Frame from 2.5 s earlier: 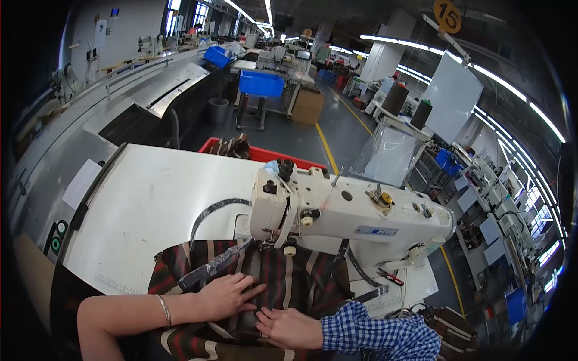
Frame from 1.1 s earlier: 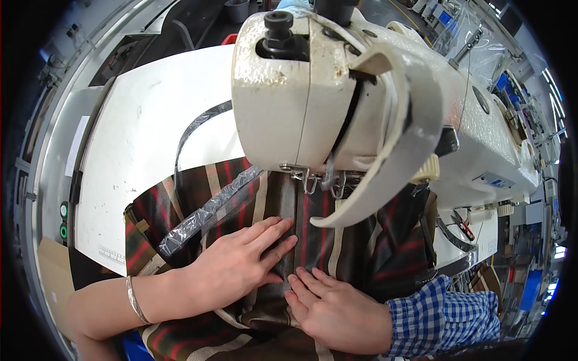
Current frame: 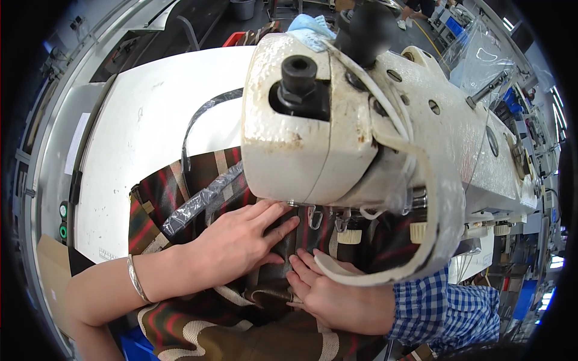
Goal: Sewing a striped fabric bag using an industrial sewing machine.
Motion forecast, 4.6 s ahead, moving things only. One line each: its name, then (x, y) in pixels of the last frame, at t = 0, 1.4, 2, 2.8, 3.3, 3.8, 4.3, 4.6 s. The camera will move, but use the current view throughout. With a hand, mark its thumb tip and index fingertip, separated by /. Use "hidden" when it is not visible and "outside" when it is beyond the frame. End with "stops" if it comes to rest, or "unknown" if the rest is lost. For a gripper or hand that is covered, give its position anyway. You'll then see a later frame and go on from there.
brown striped fabric bag: (275, 266) (262, 256) (269, 253) (288, 280) (271, 261) (278, 280) stops
left hand: (275, 262)/(293, 221) (264, 222)/(271, 218) (275, 227)/(258, 216) (266, 305)/(262, 294) (256, 301)/(261, 280) (247, 317)/(251, 308) (263, 307)/(267, 282) (250, 317)/(256, 301)
right hand: (305, 292)/(299, 271) (346, 280)/(342, 261) (308, 253)/(303, 221) (321, 313)/(315, 284) (304, 292)/(292, 262) (312, 310)/(317, 279) (307, 306)/(307, 279) (324, 307)/(325, 294)

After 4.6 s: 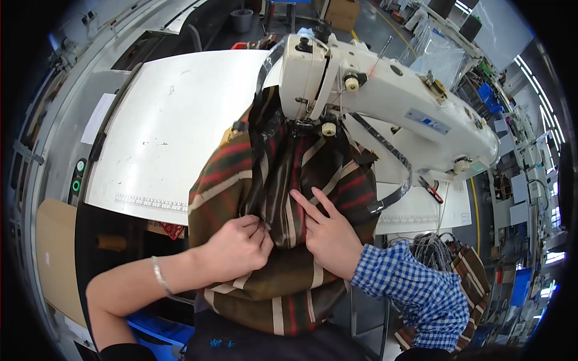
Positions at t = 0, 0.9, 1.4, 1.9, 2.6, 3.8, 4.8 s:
brown striped fabric bag: (280, 215) (270, 201) (293, 210) (286, 211) (282, 215) (287, 221) (283, 214)
left hand: (254, 249)/(260, 232) (259, 238)/(249, 218) (264, 229)/(268, 216) (268, 246)/(265, 239) (261, 227)/(279, 193) (245, 251)/(254, 239) (244, 255)/(248, 243)
right hand: (318, 244)/(318, 232) (295, 248)/(294, 216) (339, 225)/(346, 219) (305, 248)/(300, 228) (300, 230)/(297, 192) (315, 252)/(307, 226) (311, 237)/(310, 196)

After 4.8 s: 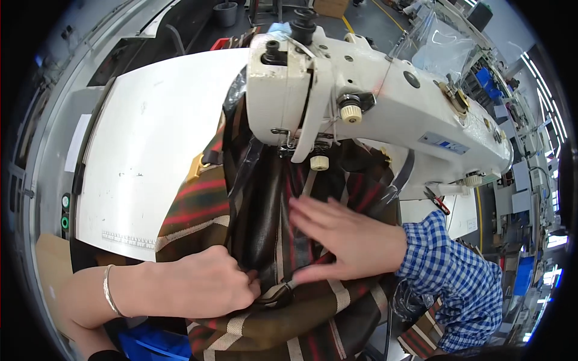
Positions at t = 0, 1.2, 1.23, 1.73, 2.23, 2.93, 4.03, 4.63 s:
brown striped fabric bag: (275, 248) (281, 254) (280, 253) (278, 251) (293, 237) (291, 214) (273, 232) (287, 240)
left hand: (235, 295)/(239, 282) (242, 307)/(259, 282) (244, 307)/(259, 281) (269, 231)/(273, 230) (279, 235)/(284, 236) (269, 216)/(282, 216) (279, 217)/(282, 213) (257, 250)/(278, 221)
right hand: (308, 274)/(307, 221) (316, 300)/(304, 278) (315, 300)/(304, 279) (314, 306)/(307, 285) (319, 302)/(321, 289) (284, 258)/(286, 249) (291, 268)/(283, 247) (314, 230)/(323, 193)

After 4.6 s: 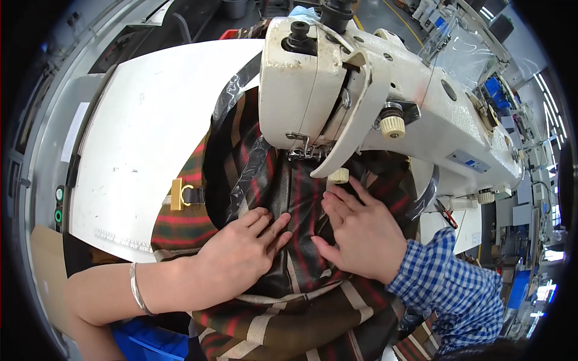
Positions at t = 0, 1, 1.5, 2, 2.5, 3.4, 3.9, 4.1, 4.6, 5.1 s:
brown striped fabric bag: (291, 248) (282, 243) (278, 230) (282, 237) (290, 241) (285, 238) (283, 237) (282, 240) (288, 243) (291, 245)
left hand: (258, 258)/(282, 227) (249, 238)/(280, 236) (276, 191)/(280, 193) (277, 216)/(294, 199) (284, 253)/(287, 203) (262, 234)/(291, 203) (277, 230)/(292, 193) (266, 266)/(282, 227) (258, 256)/(286, 222) (263, 255)/(289, 224)
right hand: (320, 239)/(332, 199) (285, 277)/(286, 262) (290, 258)/(279, 239) (301, 267)/(292, 241) (311, 230)/(325, 191) (290, 266)/(293, 244) (304, 273)/(294, 249) (286, 299)/(289, 251) (301, 288)/(304, 261) (322, 269)/(322, 244)

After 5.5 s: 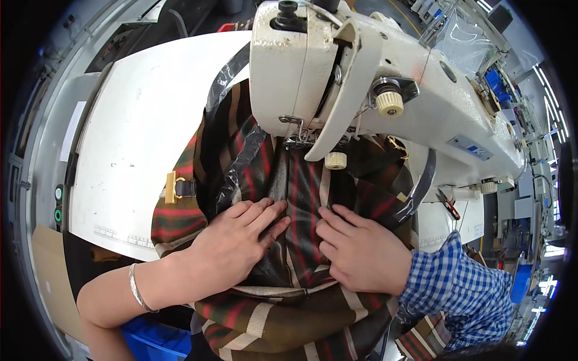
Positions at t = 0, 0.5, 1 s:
left hand: (257, 249)/(281, 216) (266, 259)/(288, 219) (280, 207)/(292, 175)
right hand: (329, 266)/(332, 245) (304, 278)/(300, 242) (304, 285)/(292, 248)

